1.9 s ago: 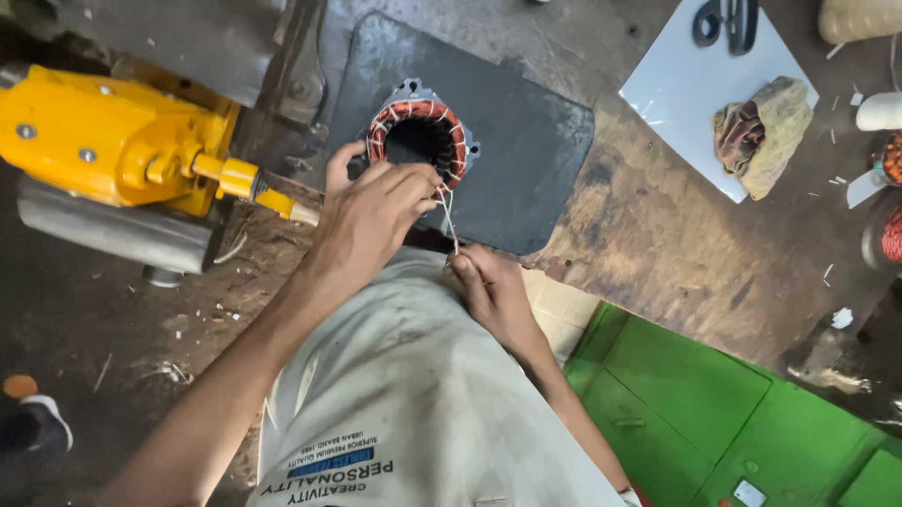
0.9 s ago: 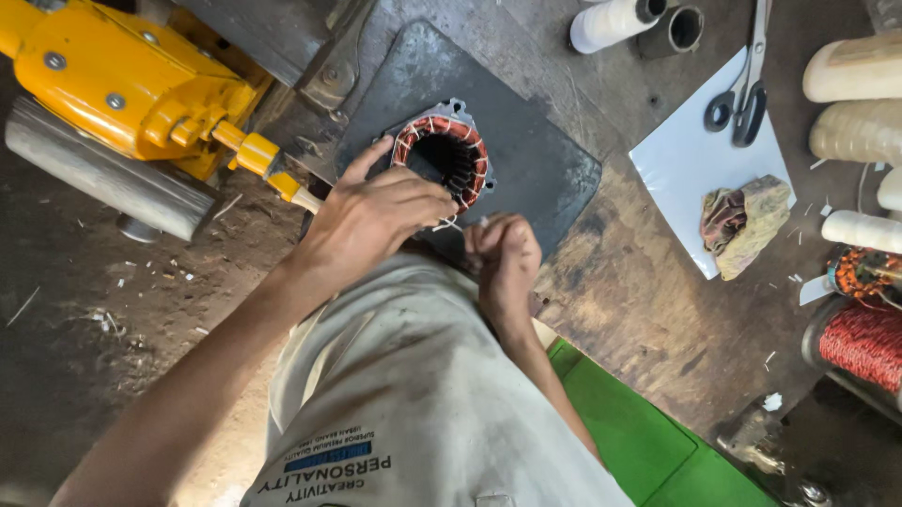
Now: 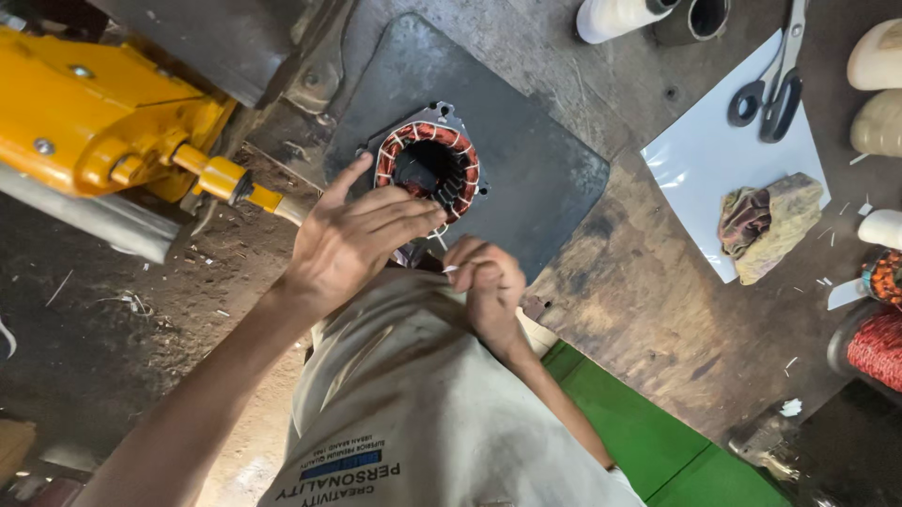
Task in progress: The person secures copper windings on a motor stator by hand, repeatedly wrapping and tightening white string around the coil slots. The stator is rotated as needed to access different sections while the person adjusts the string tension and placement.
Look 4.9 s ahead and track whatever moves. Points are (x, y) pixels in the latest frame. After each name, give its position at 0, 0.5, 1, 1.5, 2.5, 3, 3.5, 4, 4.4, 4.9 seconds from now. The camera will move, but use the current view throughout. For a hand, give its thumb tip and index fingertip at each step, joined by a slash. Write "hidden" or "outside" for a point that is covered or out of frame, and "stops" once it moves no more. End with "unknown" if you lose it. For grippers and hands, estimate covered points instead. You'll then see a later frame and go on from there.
motor stator with copper windings: (427, 175) (433, 169) (420, 166) (430, 166) (413, 165) (403, 153) (402, 155) (406, 156) (409, 156) (410, 147)
white lacing string: (441, 241) (444, 231) (430, 228) (443, 226) (429, 219) (413, 208) (416, 212) (424, 229) (429, 217) (421, 215)
bent wire needle with short white string: hidden hidden hidden hidden (503, 191) (491, 172) stops
left hand: (407, 219)/(440, 215) (414, 223)/(439, 226) (421, 225)/(438, 213) (408, 233)/(434, 227) (414, 226)/(410, 196) (405, 219)/(400, 184) (407, 220)/(409, 184) (410, 221)/(409, 195) (413, 221)/(415, 194) (418, 213)/(422, 179)
right hand: (492, 270)/(464, 279) (465, 242)/(461, 244) (431, 247)/(438, 244) (451, 246)/(455, 254) (516, 189)/(517, 189) (426, 224)/(417, 196) (430, 232)/(425, 210) (441, 254)/(444, 241) (452, 242)/(468, 222) (417, 241)/(430, 231)

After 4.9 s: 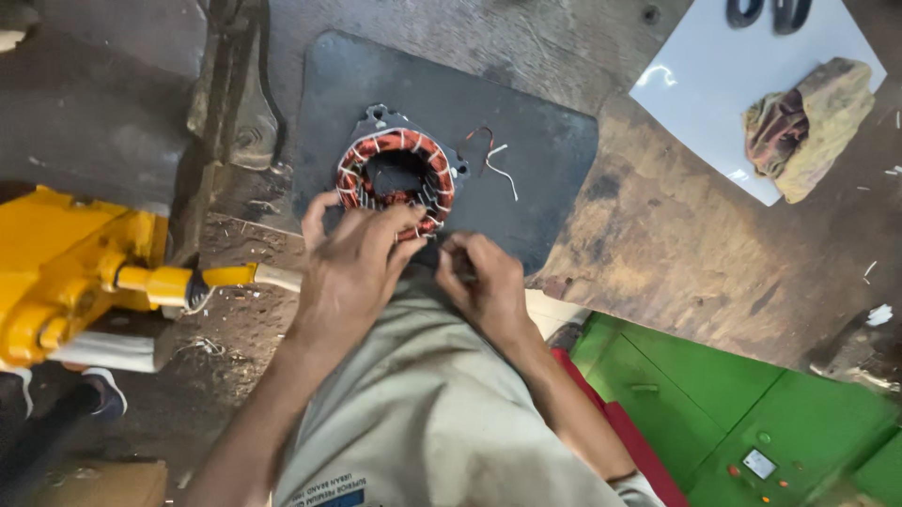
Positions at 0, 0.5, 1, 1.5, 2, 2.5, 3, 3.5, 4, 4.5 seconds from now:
motor stator with copper windings: (396, 179) (393, 196) (399, 196) (392, 206) (422, 197) (410, 185) stops
white lacing string: (431, 237) (436, 259) (437, 249) (432, 260) (439, 256) (446, 252) (454, 247) (456, 242) (461, 243) (452, 238)
left hand: (427, 242)/(419, 209) (415, 268)/(409, 243) (424, 260)/(422, 206) (423, 260)/(421, 212) (458, 266)/(485, 221) (455, 265)/(455, 235) (448, 288)/(446, 269) (454, 286)/(455, 264) (462, 281)/(457, 260) (450, 273)/(442, 262)
right hand: (438, 258)/(447, 244) (447, 284)/(452, 265) (440, 285)/(443, 252) (446, 273)/(442, 260) (448, 258)/(452, 246) (447, 243)/(453, 233) (466, 247)/(457, 237) (476, 230)/(461, 214) (477, 228)/(464, 214) (470, 229)/(463, 224)

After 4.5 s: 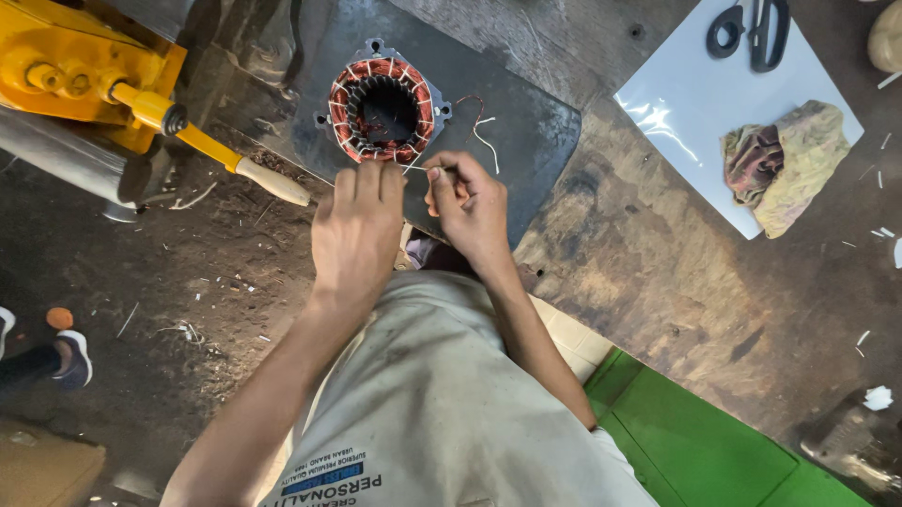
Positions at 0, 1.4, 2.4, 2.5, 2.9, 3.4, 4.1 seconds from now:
left hand: (399, 189)/(393, 174) (383, 186)/(406, 159) (382, 188)/(398, 173) (383, 182)/(390, 167) (381, 194)/(377, 176) (389, 198)/(399, 168) (396, 190)/(387, 184)
right hand: (434, 171)/(429, 168) (436, 161)/(437, 150) (404, 190)/(417, 180) (414, 185)/(419, 170) (425, 179)/(421, 174) (414, 191)/(420, 180) (414, 187)/(415, 178)

